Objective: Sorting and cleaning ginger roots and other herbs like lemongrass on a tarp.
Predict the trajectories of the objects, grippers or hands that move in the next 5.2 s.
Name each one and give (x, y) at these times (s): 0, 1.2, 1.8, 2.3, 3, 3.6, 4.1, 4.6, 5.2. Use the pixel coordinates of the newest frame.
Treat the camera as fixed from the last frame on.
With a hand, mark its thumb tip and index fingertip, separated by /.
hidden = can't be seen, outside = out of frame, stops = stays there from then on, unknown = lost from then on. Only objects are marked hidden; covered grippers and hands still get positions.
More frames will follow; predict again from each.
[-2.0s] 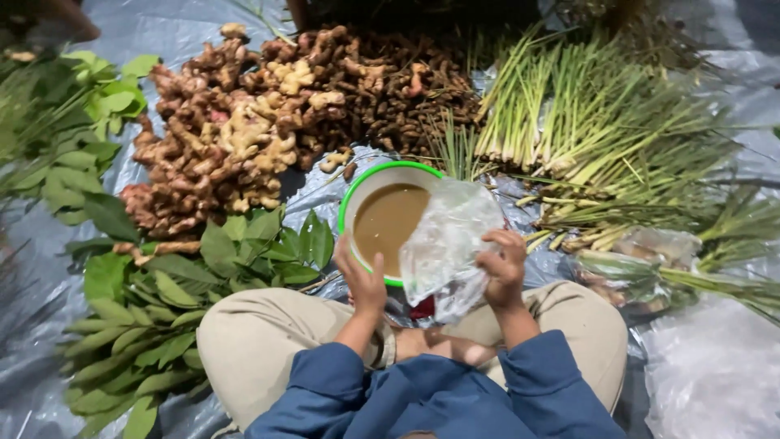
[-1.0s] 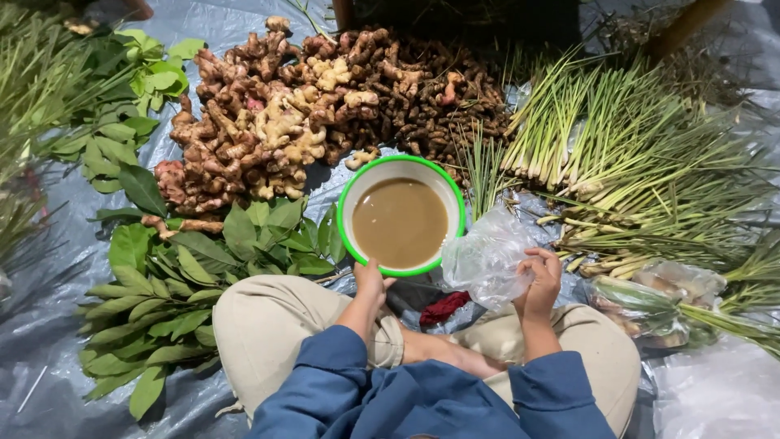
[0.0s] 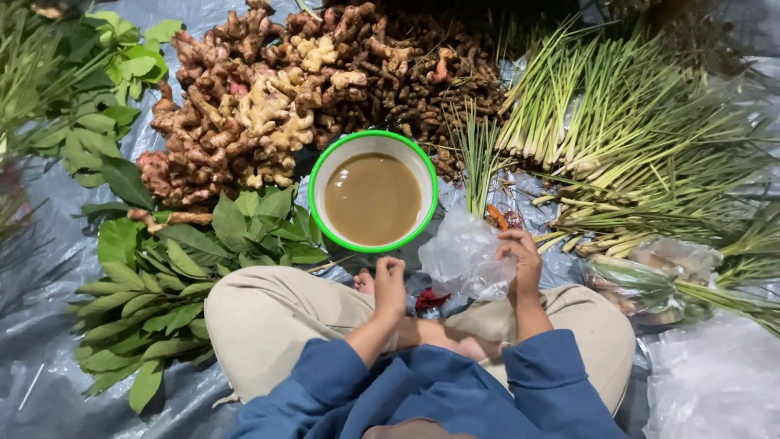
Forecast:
clear plastic bag: (466, 256) (403, 224) (465, 260) (472, 282) (459, 232) (454, 257) (462, 266) (463, 254) (453, 272)
dark red cloth: (430, 299) (436, 255) hidden hidden hidden hidden hidden hidden (443, 262)
left hand: (403, 262)/(401, 263) (371, 232)/(383, 234) (448, 283)/(447, 275) (444, 269)/(441, 274) (434, 263)/(433, 263) (426, 251)/(434, 243) (427, 246)/(436, 250) (419, 261)/(427, 245) (417, 288)/(420, 261)
right hand: (494, 248)/(495, 259) (441, 266)/(445, 259) (522, 228)/(505, 229) (469, 303)/(490, 241) (481, 262)/(499, 232) (473, 262)/(455, 255) (488, 269)/(484, 249) (507, 257)/(495, 254) (467, 266)/(472, 245)

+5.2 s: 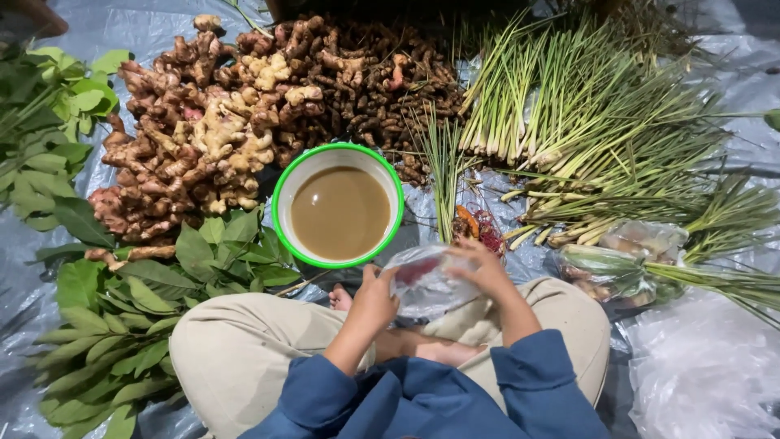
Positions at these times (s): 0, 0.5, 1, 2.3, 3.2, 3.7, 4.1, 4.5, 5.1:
orange turmeric root: (467, 219) (467, 219) (468, 218) (421, 265) (419, 283) stops
brown root piece: (461, 230) (461, 230) (461, 230) (461, 230) (461, 230) (461, 230) (466, 235) (465, 232) (475, 220)
left hand: (395, 299)/(395, 271) (388, 293)/(401, 275) (398, 287)/(401, 262) (397, 284)/(395, 258) (402, 293)/(404, 253) (405, 291)/(396, 252) stops
right hand: (442, 271)/(446, 250) (497, 217)/(496, 214) (472, 236)/(480, 227) (442, 259)/(436, 255) (433, 283)/(435, 270) (482, 225)/(480, 227) (462, 255)/(457, 232) (476, 257)/(454, 236) (477, 233)/(485, 210)

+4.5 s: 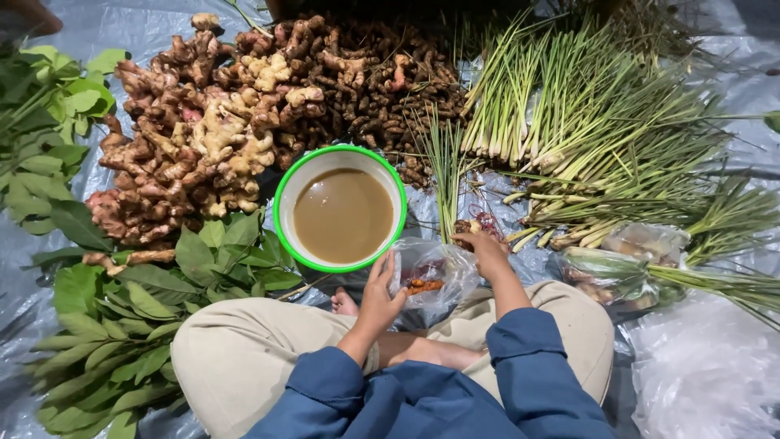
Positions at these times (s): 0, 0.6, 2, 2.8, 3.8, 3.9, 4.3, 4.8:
brown root piece: (464, 233) (476, 221) (416, 272) stops
right hand: (475, 258)/(453, 236) (477, 234)/(485, 210) (431, 287)/(415, 270) (426, 287)/(410, 283) (489, 225)/(489, 211) (484, 234)/(479, 224) (471, 246)/(484, 240) (475, 245)/(483, 242)

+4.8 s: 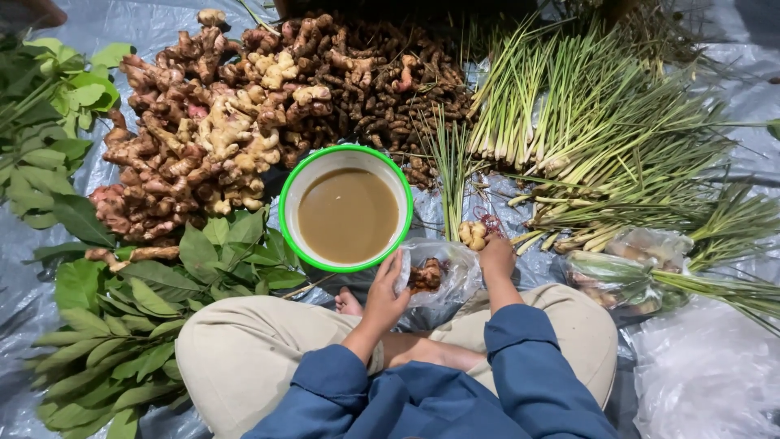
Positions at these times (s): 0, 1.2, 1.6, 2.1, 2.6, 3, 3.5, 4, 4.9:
clear plastic bag: (439, 274) (438, 275) (433, 278) (433, 275) (434, 272) (434, 268) (441, 259) (441, 252) (427, 255)
pale ginger piece: (473, 234) (493, 215) (455, 241) (423, 265) (418, 268) (413, 265) (419, 259) (423, 254) (416, 251)
left hand: (409, 292)/(403, 251) (408, 292)/(403, 252) (406, 291)/(400, 249) (407, 289)/(400, 248) (397, 285)/(401, 247) (396, 286)/(401, 247) (401, 286)/(403, 248) (410, 287)/(405, 246) (307, 257)/(299, 259)
right hand: (478, 245)/(486, 242) (488, 221)/(493, 207) (444, 268)/(455, 236) (423, 279)/(422, 259) (429, 262)/(420, 255) (425, 269)/(422, 256) (427, 267)/(440, 259) (432, 260)/(442, 254) (436, 249)/(431, 243)

